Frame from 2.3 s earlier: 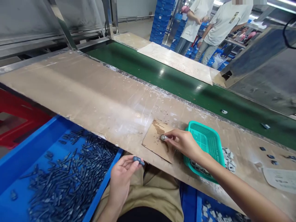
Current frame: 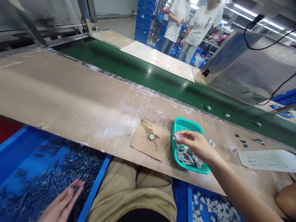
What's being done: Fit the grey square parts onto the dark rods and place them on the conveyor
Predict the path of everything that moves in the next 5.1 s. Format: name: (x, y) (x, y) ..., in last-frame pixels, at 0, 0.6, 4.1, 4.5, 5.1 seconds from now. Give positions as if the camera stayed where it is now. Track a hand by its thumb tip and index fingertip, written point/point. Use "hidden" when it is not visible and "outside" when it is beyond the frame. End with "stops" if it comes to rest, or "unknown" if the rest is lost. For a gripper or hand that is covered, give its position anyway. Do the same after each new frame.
grey square part: (177, 136) (153, 136) (213, 99) stops
dark rod: (75, 188) (127, 168) (213, 101) stops
grey square part: hidden hidden (226, 124) (194, 123) (159, 121)
left hand: (71, 183)/(76, 180) (122, 172)/(123, 170) unknown
right hand: (177, 139)/(174, 136) (152, 139)/(150, 137) (196, 131)/(190, 128) (183, 132)/(178, 128) (162, 133)/(160, 132)

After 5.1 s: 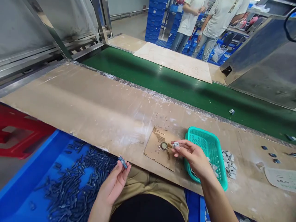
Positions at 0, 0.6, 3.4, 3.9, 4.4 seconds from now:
grey square part: (176, 145) (161, 146) (247, 112) stops
dark rod: (123, 162) (144, 159) (248, 114) stops
grey square part: hidden hidden (191, 153) (192, 145) (176, 146)
dark rod: hidden hidden hidden (118, 157) (150, 158)
left hand: (121, 165)/(122, 161) (142, 158)/(143, 157) (94, 175)/(91, 177) (117, 159)/(120, 157) (151, 160)/(152, 158)
right hand: (176, 146)/(174, 144) (165, 147)/(164, 146) (192, 154)/(187, 152) (193, 145)/(190, 145) (176, 148)/(174, 144)

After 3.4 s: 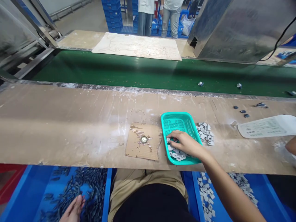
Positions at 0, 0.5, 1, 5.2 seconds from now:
grey square part: (168, 140) (169, 131) (155, 138) (226, 84)
dark rod: hidden (97, 172) (129, 161) hidden
left hand: (82, 196)/(81, 198) (97, 174)/(99, 171) (129, 163)/(130, 160) unknown
right hand: (169, 141)/(165, 140) (168, 132)/(166, 132) (150, 142)/(148, 138) (179, 139)/(176, 130)

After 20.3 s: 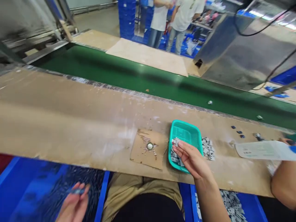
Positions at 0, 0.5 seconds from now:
grey square part: (176, 142) (148, 149)
dark rod: (77, 191) (125, 167)
left hand: (87, 184)/(81, 184) (126, 169)/(127, 168)
right hand: (178, 142)/(174, 142) (149, 150)/(149, 148)

